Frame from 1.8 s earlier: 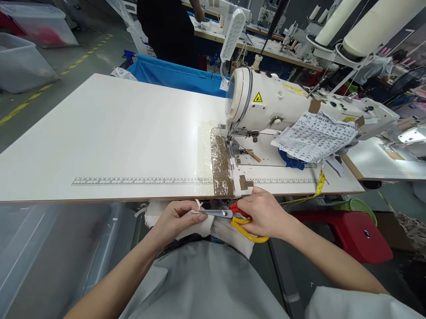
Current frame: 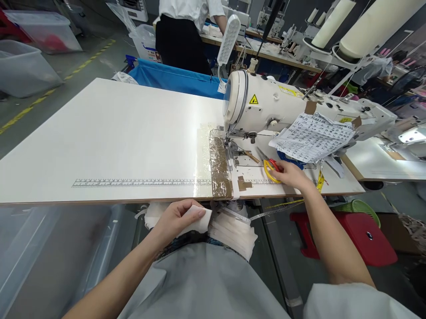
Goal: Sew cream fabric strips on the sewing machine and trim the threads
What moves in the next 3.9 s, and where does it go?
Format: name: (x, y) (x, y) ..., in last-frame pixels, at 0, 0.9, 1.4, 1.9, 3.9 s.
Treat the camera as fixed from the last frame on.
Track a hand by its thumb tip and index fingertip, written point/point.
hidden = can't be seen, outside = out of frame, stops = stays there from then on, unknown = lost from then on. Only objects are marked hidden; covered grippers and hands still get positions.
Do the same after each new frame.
red and yellow handled scissors: (270, 166) (268, 153) stops
cream fabric strip: (200, 221) (198, 243) (204, 229) (203, 246) (198, 178)
left hand: (206, 209)/(202, 218) (197, 233)/(195, 237) (203, 240)/(201, 248) (205, 245)/(206, 253) (103, 177)/(110, 179)
right hand: (268, 170)/(274, 171) (204, 224)/(207, 230) (202, 250)/(204, 245) (196, 253)/(206, 252) (262, 196)/(260, 182)

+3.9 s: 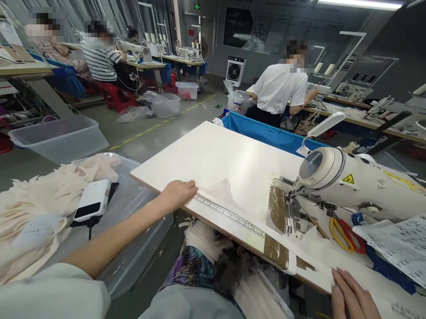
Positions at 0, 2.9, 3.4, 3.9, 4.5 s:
cream fabric strip: (256, 223) (294, 246) (272, 236) (225, 247) (261, 292)
right hand: (331, 291)/(329, 268) (342, 287)/(343, 270) (338, 290)/(349, 274) (275, 297)/(272, 283) (264, 301)/(263, 311)

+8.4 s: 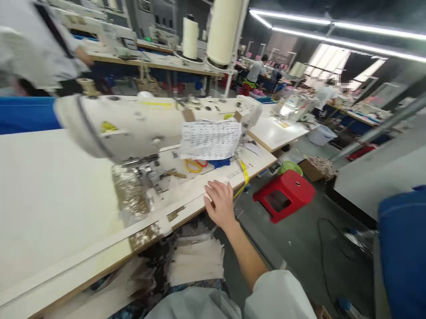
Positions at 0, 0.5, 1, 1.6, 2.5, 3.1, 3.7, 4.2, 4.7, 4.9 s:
cream fabric strip: (120, 237) (24, 315) outside outside outside outside outside outside outside outside
right hand: (203, 198)/(200, 189) (180, 222)/(184, 226) (119, 296)/(79, 312) (75, 317)/(90, 313) (63, 314)/(80, 311) (81, 303)/(91, 298) (72, 317)/(106, 301) (96, 301)/(128, 286) (107, 297)/(140, 286) (121, 286)/(154, 275)

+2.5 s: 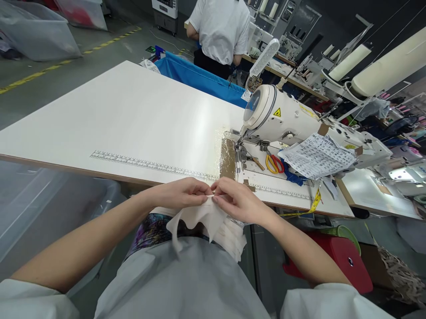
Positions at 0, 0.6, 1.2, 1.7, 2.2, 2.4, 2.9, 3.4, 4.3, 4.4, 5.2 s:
red and yellow handled scissors: (273, 161) (273, 161) (273, 161) (273, 161) (273, 161) (273, 161) (273, 161) (272, 160) (245, 211) stops
cream fabric strip: (202, 214) (203, 218) (205, 220) (206, 215) (209, 214) (210, 213) (209, 210) (212, 193) (207, 211) (206, 211) (209, 216)
left hand: (210, 201)/(205, 208) (216, 202)/(203, 208) (208, 205)/(200, 212) (185, 208)/(177, 214) (182, 202)/(177, 210) (177, 199)/(173, 207) (179, 179)/(176, 189) (217, 182)/(216, 188) (215, 197)/(216, 203) (214, 198)/(214, 204) (216, 200)/(208, 209)
right hand: (216, 197)/(220, 202) (215, 199)/(218, 200) (215, 202)/(225, 208) (226, 204)/(236, 210) (233, 207)/(242, 216) (239, 207)/(250, 218) (233, 217)/(237, 226) (273, 165)/(269, 163) (248, 211)/(257, 210) (249, 211)/(256, 210) (244, 213)/(254, 208)

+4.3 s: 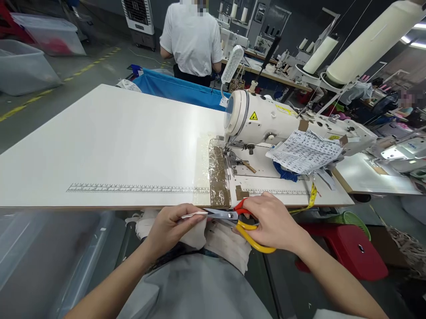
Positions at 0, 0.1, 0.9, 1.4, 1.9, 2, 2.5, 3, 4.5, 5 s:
red and yellow handled scissors: (240, 221) (237, 220) (235, 223) (234, 222) (233, 223) (232, 223) (236, 225) (230, 222) (264, 164) (264, 164)
cream fabric strip: (195, 231) (194, 231) (198, 235) (198, 234) (197, 237) (197, 236) (198, 238) (198, 236) (199, 222) (197, 243)
left hand: (202, 214)/(204, 220) (201, 215)/(202, 221) (203, 217)/(198, 228) (203, 217)/(198, 228) (205, 221)/(199, 231) (205, 222)/(198, 232) (210, 225)/(200, 236) (210, 225)/(203, 234) (204, 218)/(202, 220) (187, 236)/(186, 240)
right hand: (240, 221)/(249, 219) (241, 221)/(248, 219) (237, 224)/(246, 218) (240, 223)/(247, 217) (239, 222)/(243, 219) (236, 224)/(242, 219) (238, 222)/(248, 222) (232, 223)/(241, 221) (227, 211)/(224, 232) (207, 228)/(213, 235)

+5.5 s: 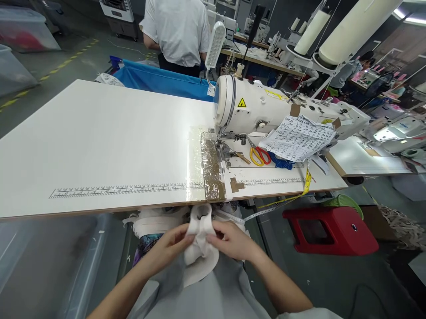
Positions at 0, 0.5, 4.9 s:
cream fabric strip: (200, 241) (197, 178) (168, 217)
left hand: (198, 234)/(201, 239) (80, 153)/(87, 158) (124, 229)/(127, 223)
right hand: (208, 238)/(212, 243) (271, 173)/(267, 173) (229, 221)/(228, 215)

